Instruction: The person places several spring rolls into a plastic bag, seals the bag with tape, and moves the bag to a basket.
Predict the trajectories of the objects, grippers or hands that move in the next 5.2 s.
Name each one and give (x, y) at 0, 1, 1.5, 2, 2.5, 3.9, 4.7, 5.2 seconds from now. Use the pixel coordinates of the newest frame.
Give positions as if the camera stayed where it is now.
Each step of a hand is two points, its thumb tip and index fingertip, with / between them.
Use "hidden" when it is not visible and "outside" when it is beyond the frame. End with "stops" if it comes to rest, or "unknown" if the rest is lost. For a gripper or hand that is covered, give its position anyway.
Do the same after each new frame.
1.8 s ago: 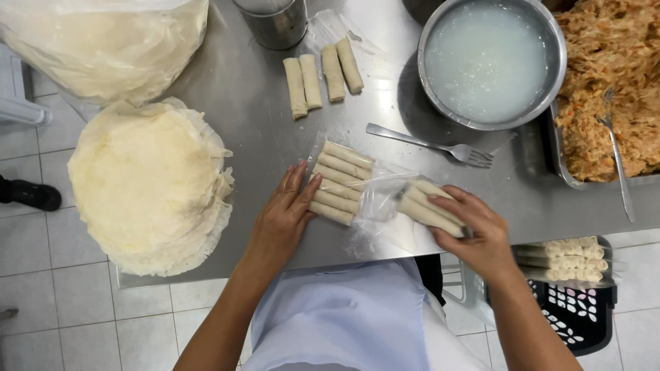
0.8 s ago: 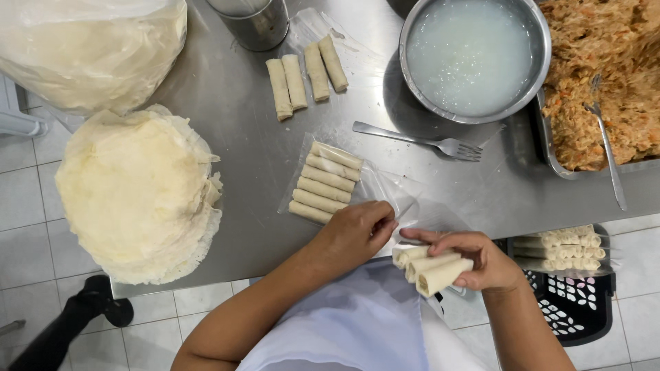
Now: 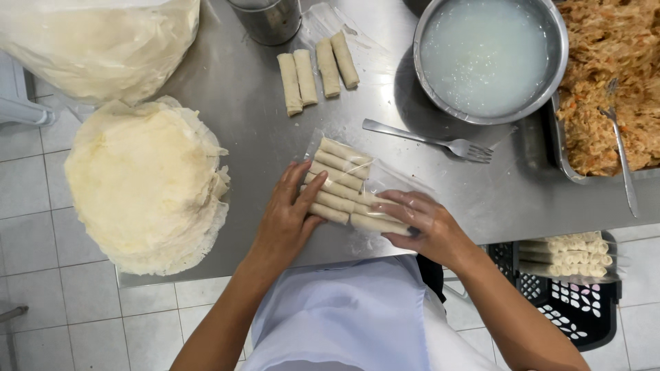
spring roll: (290, 83) (290, 83) (290, 83) (278, 77) (247, 155) (227, 183) (213, 191) (444, 238)
spring roll: (305, 77) (305, 77) (305, 77) (305, 77) (305, 77) (258, 101) (206, 171) (458, 221)
spring roll: (327, 68) (327, 68) (327, 68) (318, 60) (281, 99) (215, 173) (200, 184) (447, 231)
left hand: (325, 216)/(326, 172) (294, 207)/(294, 177) (299, 116)/(277, 79) (303, 127)/(292, 103) (227, 168)/(225, 157) (238, 184)/(227, 156) (247, 187)/(238, 153) (295, 224)/(278, 161)
right hand: (384, 231)/(371, 206) (381, 206)/(359, 188) (477, 190)/(485, 154) (324, 103)/(320, 83) (305, 113)/(293, 88) (294, 114)/(274, 86) (271, 179)/(232, 140) (482, 239)/(497, 186)

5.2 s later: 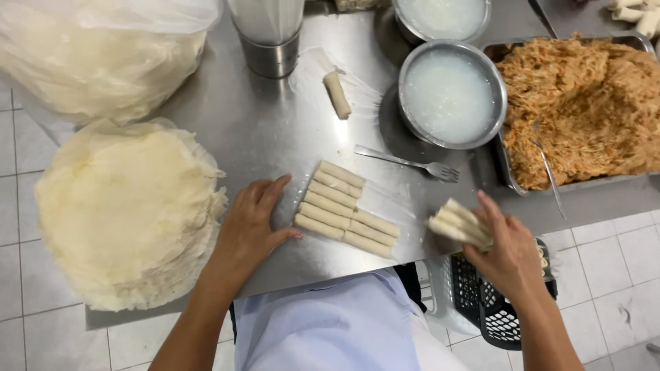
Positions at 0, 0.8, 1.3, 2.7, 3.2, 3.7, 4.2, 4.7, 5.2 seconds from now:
clear plastic bag of spring rolls: (351, 211) (354, 217) (350, 219) (351, 218) (349, 217) (346, 218) (342, 218) (341, 220) (372, 195)
spring roll: (452, 232) (411, 220) (396, 218) (396, 218) hidden hidden hidden hidden hidden
spring roll: (465, 214) (425, 202) (409, 198) (409, 198) hidden hidden hidden hidden hidden
spring roll: (459, 223) (418, 211) (402, 208) (402, 208) hidden hidden hidden hidden hidden
left hand: (301, 238)/(287, 178) (340, 257)/(353, 230) (385, 271)/(401, 265) (343, 239)/(325, 190) (380, 265)/(380, 210) (371, 271)/(366, 214) (374, 270)/(378, 216) (365, 211)/(368, 176) (358, 215)/(357, 182)
right hand: (463, 243)/(475, 195) (415, 230)/(423, 185) (437, 233)/(451, 188) (430, 217)/(428, 183) (422, 202)/(423, 171) (426, 222)/(431, 183) (419, 203)/(424, 166) (399, 260)/(395, 257) (430, 215)/(446, 215)

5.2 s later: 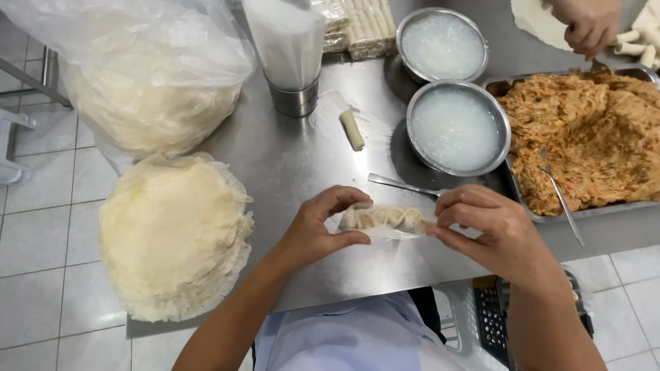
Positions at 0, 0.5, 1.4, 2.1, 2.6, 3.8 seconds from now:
clear plastic bag of spring rolls: (384, 220) (359, 238) (320, 220) (321, 220) (317, 213) (311, 209)
left hand: (368, 234)/(366, 204) (339, 211)/(332, 209) (296, 232)/(273, 194) (303, 246)/(284, 199) (256, 207)/(258, 189) (263, 210)/(268, 202)
right hand: (431, 233)/(446, 232) (415, 209)/(424, 204) (400, 223)/(397, 201) (396, 237)/(400, 202) (373, 254)/(361, 245) (325, 232)/(305, 217)

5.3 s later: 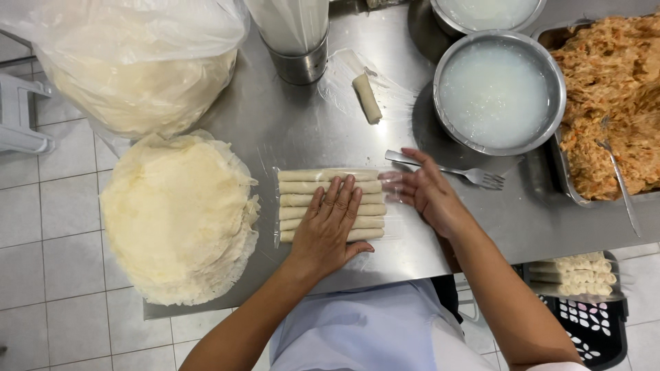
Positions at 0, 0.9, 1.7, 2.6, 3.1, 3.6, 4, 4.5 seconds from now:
clear plastic bag of spring rolls: (332, 206) (334, 207) (329, 209) (327, 190) (327, 195) (330, 192) (322, 198) (322, 228)
left hand: (377, 251)/(361, 189) (379, 248)/(359, 182) (314, 257)/(299, 190) (265, 197)/(275, 171) (264, 192)/(272, 167) (361, 251)/(370, 249) (366, 246)/(370, 253) (274, 198)/(253, 206)
right hand: (421, 166)/(407, 145) (428, 181)/(417, 156) (429, 199)/(423, 171) (410, 223)/(409, 184) (415, 213)/(412, 174) (418, 221)/(407, 204) (397, 187)/(393, 187) (376, 181)/(388, 181)

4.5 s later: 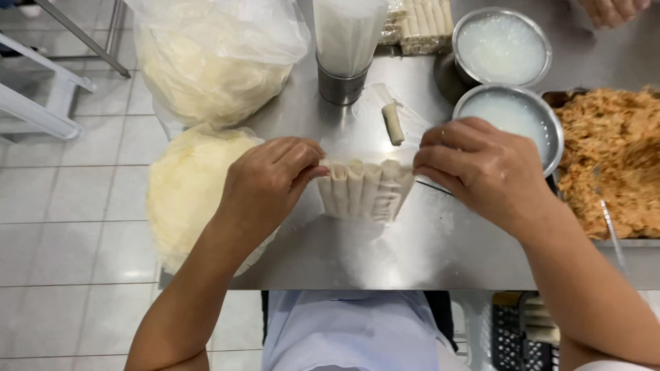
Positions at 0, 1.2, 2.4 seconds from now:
clear plastic bag of spring rolls: (366, 189) (365, 171) (357, 209)
left hand: (329, 163)/(311, 166) (298, 187)/(323, 158) (335, 234)/(324, 185)
right hand: (411, 163)/(420, 165) (410, 146)/(421, 150) (417, 236)/(414, 225)

